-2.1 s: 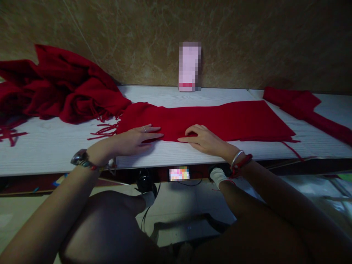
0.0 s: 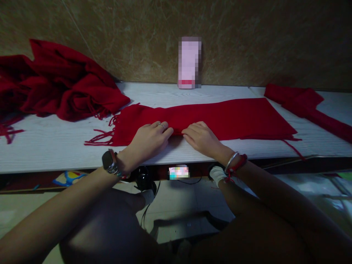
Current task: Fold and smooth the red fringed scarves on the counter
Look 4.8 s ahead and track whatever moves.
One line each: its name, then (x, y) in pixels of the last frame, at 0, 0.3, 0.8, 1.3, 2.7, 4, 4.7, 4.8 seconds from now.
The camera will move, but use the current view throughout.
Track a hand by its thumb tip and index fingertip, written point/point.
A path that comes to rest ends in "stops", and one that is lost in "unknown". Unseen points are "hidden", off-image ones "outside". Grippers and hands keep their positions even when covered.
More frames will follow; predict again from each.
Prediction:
left hand: (169, 136)/(168, 134) (169, 136)/(171, 135) (169, 134)/(173, 133) (167, 136)/(168, 136) (166, 133)/(169, 134) (167, 133)/(170, 133) (166, 142)/(169, 141) (167, 143)/(170, 142)
right hand: (183, 135)/(180, 136) (183, 134)/(180, 136) (184, 131)/(181, 134) (183, 135)/(181, 137) (185, 135)/(182, 135) (184, 135)/(182, 136) (187, 138)/(186, 142) (188, 130)/(186, 135)

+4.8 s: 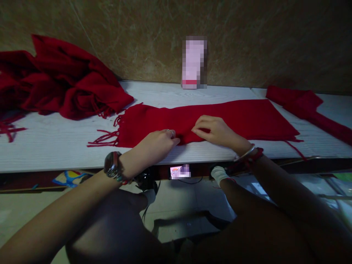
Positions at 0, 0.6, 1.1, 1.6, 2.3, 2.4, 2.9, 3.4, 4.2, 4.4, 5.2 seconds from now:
left hand: (172, 143)/(174, 142) (171, 144)/(172, 144) (170, 142)/(172, 143) (170, 142)/(172, 143) (169, 142)/(171, 143) (169, 142)/(171, 143) (169, 136)/(176, 141) (170, 136)/(174, 140) (171, 138)/(177, 137) (171, 140)/(178, 136) (176, 133)/(172, 120)
right hand: (193, 130)/(191, 135) (177, 112)/(171, 112) (175, 108)/(175, 110) (180, 116)/(174, 119) (181, 104)/(178, 107) (181, 105)/(177, 108) (181, 106)/(179, 106) (182, 104)/(179, 107) (187, 106)/(185, 103) (186, 105)/(183, 95) (187, 125)/(187, 114)

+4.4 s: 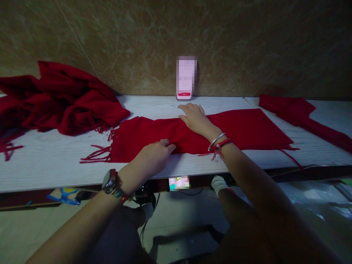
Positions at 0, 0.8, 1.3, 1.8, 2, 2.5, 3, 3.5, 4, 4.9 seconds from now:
left hand: (166, 153)/(173, 148) (171, 145)/(167, 132) (130, 115)/(124, 117) (138, 118)/(139, 123) (136, 122)/(143, 127) (117, 138)/(133, 135) (114, 116)/(119, 114) (116, 114)/(123, 120) unknown
right hand: (180, 117)/(177, 108) (182, 136)/(182, 125) (183, 137)/(182, 125) (183, 137)/(182, 126) (183, 137)/(182, 126) (183, 137)/(182, 126) (183, 137)/(182, 126) (184, 138)/(181, 125) (184, 140)/(180, 129) (183, 142)/(177, 131)

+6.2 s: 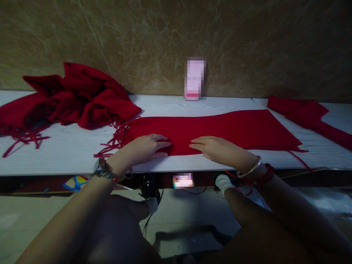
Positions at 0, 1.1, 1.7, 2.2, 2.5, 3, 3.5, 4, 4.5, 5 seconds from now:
left hand: (166, 152)/(171, 144) (164, 144)/(167, 144) (143, 143)/(149, 145) (138, 149)/(145, 153) (138, 150)/(146, 152) (136, 148)/(145, 149) (135, 155)/(144, 157) (134, 150)/(142, 153) (150, 152)/(155, 152) (151, 155)/(158, 157)
right hand: (202, 150)/(187, 147) (192, 151)/(189, 147) (206, 145)/(202, 147) (208, 145)/(202, 148) (206, 146)/(202, 150) (206, 145)/(201, 148) (208, 149)/(204, 152) (209, 149)/(203, 152) (207, 153)/(201, 155) (207, 153)/(201, 155)

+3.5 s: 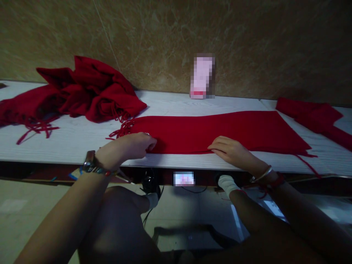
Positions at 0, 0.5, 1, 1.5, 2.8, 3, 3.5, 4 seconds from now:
left hand: (139, 150)/(147, 152) (137, 144)/(145, 148) (154, 147)/(158, 148) (155, 151)/(161, 153) (190, 149)/(191, 141) (191, 146)/(191, 139) (185, 138)/(191, 135) (202, 139)/(203, 129)
right hand: (211, 148)/(207, 151) (212, 148)/(206, 151) (211, 151)/(204, 153) (210, 151)/(204, 154) (235, 150)/(228, 151) (239, 150)/(232, 150) (224, 157)/(217, 143) (222, 153)/(213, 145)

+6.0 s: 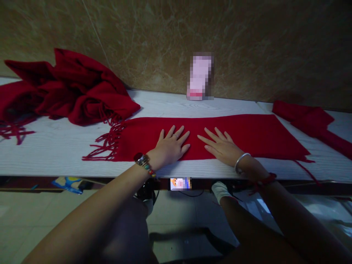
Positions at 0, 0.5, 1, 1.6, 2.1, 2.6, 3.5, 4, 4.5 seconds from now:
left hand: (189, 145)/(188, 133) (188, 149)/(188, 137) (182, 148)/(175, 134) (145, 145)/(140, 129) (123, 150)/(131, 133) (125, 135)/(130, 133) (93, 124)/(99, 117) (106, 135)/(112, 135) (101, 130)/(101, 128)
right hand: (203, 147)/(195, 136) (197, 142)/(195, 131) unknown

